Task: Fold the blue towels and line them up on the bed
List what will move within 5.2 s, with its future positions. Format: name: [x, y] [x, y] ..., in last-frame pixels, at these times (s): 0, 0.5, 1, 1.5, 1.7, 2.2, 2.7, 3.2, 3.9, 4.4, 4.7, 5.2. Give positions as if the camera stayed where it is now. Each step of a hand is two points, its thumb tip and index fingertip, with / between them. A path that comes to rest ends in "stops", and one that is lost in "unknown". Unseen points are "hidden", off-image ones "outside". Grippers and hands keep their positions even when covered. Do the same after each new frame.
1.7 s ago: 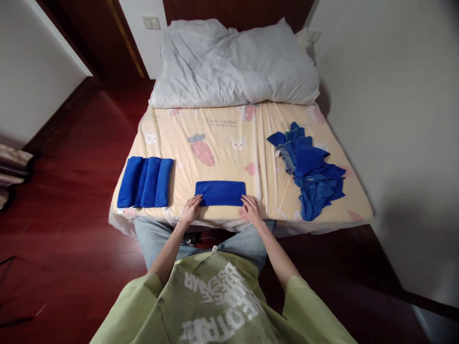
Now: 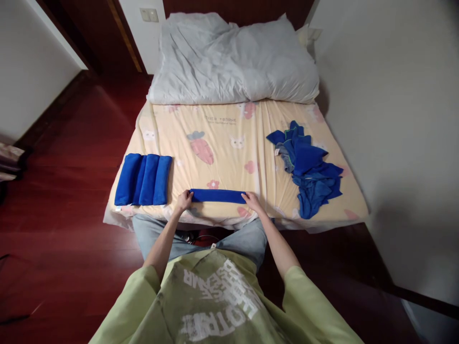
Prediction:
blue towel: [217, 196] [219, 197] [220, 198] [185, 206] [150, 194] [133, 178] stops
blue towel: [309, 157] [309, 157] [309, 157] [309, 157] [309, 157] [309, 157] [309, 157] [309, 157] [309, 157] [309, 157] [311, 156] [225, 200]
left hand: [192, 192]/[192, 195] [194, 197]/[198, 192] [196, 196]/[199, 195] [168, 183]/[173, 184] [150, 167]/[155, 169] [142, 157]/[146, 161] [143, 158]/[149, 161] [147, 183]/[146, 173] [185, 244]/[192, 236] unknown
right hand: [241, 193]/[245, 199] [241, 196]/[239, 194] [242, 203]/[237, 197] [206, 223]/[202, 220] [159, 223]/[156, 223] [129, 209]/[131, 211] [131, 210]/[132, 211] [141, 216]/[140, 216] [279, 199]/[277, 197] unknown

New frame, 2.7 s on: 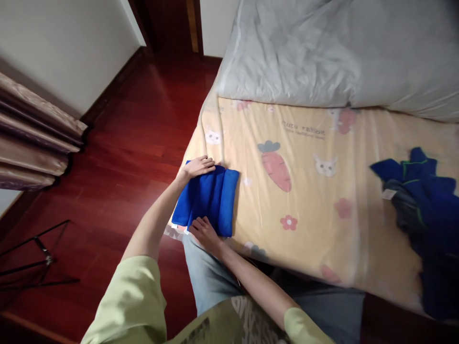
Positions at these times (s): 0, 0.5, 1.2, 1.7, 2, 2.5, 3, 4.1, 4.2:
blue towel: [441, 212] [441, 212] [441, 212] [441, 212] outside [312, 251] [289, 255] [285, 261] [288, 257]
left hand: [210, 167]/[213, 170] [214, 203]/[214, 189] [255, 300]/[265, 293] unknown
right hand: [191, 231]/[191, 232] [202, 244]/[201, 242] [418, 286]/[408, 277] unknown

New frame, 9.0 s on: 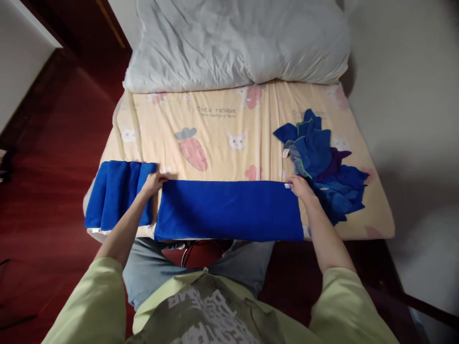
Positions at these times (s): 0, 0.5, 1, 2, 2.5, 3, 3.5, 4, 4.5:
blue towel: [229, 210] [226, 201] stops
left hand: [166, 179]/[168, 180] [164, 167]/[166, 168] [191, 183]/[176, 174] [193, 187]/[182, 177] [198, 205]/[191, 192] [182, 211]/[175, 199] [174, 218]/[162, 207] [177, 225]/[167, 213] [182, 188]/[169, 179]
right hand: [290, 184]/[285, 183] [290, 174]/[285, 171] [257, 181]/[270, 176] [252, 183]/[263, 176] [238, 194]/[247, 185] [281, 208]/[291, 202] [289, 213]/[300, 207] [283, 209]/[293, 201] [269, 185]/[280, 181]

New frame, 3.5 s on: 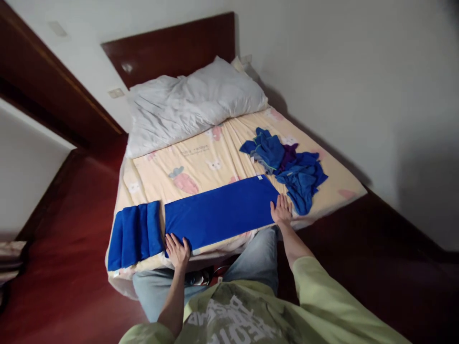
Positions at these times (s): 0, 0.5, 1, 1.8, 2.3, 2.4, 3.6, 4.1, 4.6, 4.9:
left hand: [183, 238]/[171, 232] [186, 244]/[176, 237] [184, 212]/[173, 209] [191, 222]/[183, 213] [185, 252]/[173, 246] [185, 255]/[172, 248] [182, 263]/[169, 250] [175, 237]/[175, 238] [216, 183]/[218, 183] [221, 188]/[220, 187]
right hand: [273, 202]/[280, 195] [265, 200]/[272, 192] [250, 187]/[258, 181] [249, 205]/[255, 195] [249, 219]/[255, 209] [249, 219]/[255, 210] [230, 235]/[232, 242] stops

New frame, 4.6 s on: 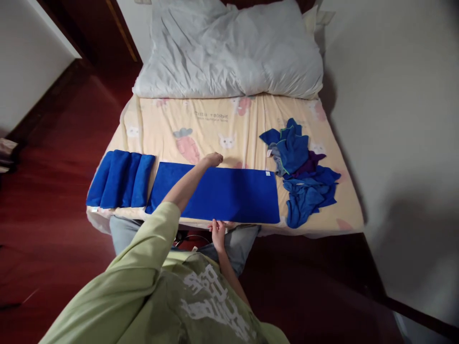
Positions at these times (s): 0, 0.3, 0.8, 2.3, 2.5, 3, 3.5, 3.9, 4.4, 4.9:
blue towel: [215, 193] [215, 193] [215, 193] [217, 191] [218, 188] [222, 170] [189, 155] [169, 179] [180, 174] [197, 148]
left hand: [219, 161]/[221, 162] [222, 168]/[221, 167] [221, 169]/[222, 169] [223, 160]/[222, 162] [223, 149]/[221, 153] [196, 115]/[189, 119] [101, 104]/[108, 90] [66, 133]/[73, 121] [97, 135]/[104, 126] [153, 99]/[147, 99]
right hand: [214, 219]/[212, 226] [214, 219]/[212, 225] [213, 219]/[210, 226] [218, 219]/[213, 228] [229, 216]/[222, 224] [272, 181]/[269, 180] [270, 133]/[266, 134] [244, 137]/[253, 134] [252, 153]/[262, 148] [243, 116]/[252, 116]

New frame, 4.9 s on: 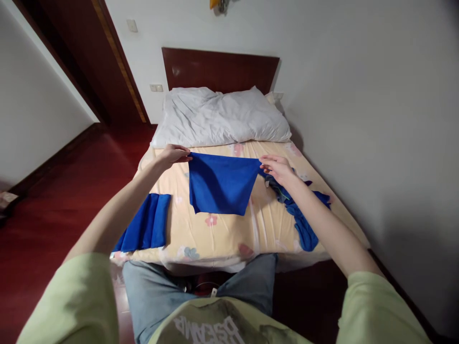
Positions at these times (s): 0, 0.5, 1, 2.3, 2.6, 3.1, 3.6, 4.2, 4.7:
blue towel: [222, 183] [222, 167] [217, 216] [219, 222] [219, 224] [219, 222] [220, 223] [220, 220] [220, 217]
left hand: [193, 152]/[188, 152] [189, 166]/[187, 166] [194, 239]/[192, 239] [197, 202]/[195, 202] [205, 194]/[204, 192] [200, 191]/[199, 193] [202, 195]/[201, 195] [201, 192]/[200, 193] [218, 203]/[218, 196]
right hand: [256, 159]/[261, 158] [257, 175]/[260, 173] [242, 236]/[244, 239] [243, 206]/[243, 204] [236, 197]/[237, 196] [239, 195]/[238, 196] [240, 195]/[240, 197] [241, 194]/[241, 196] [227, 199]/[228, 193]

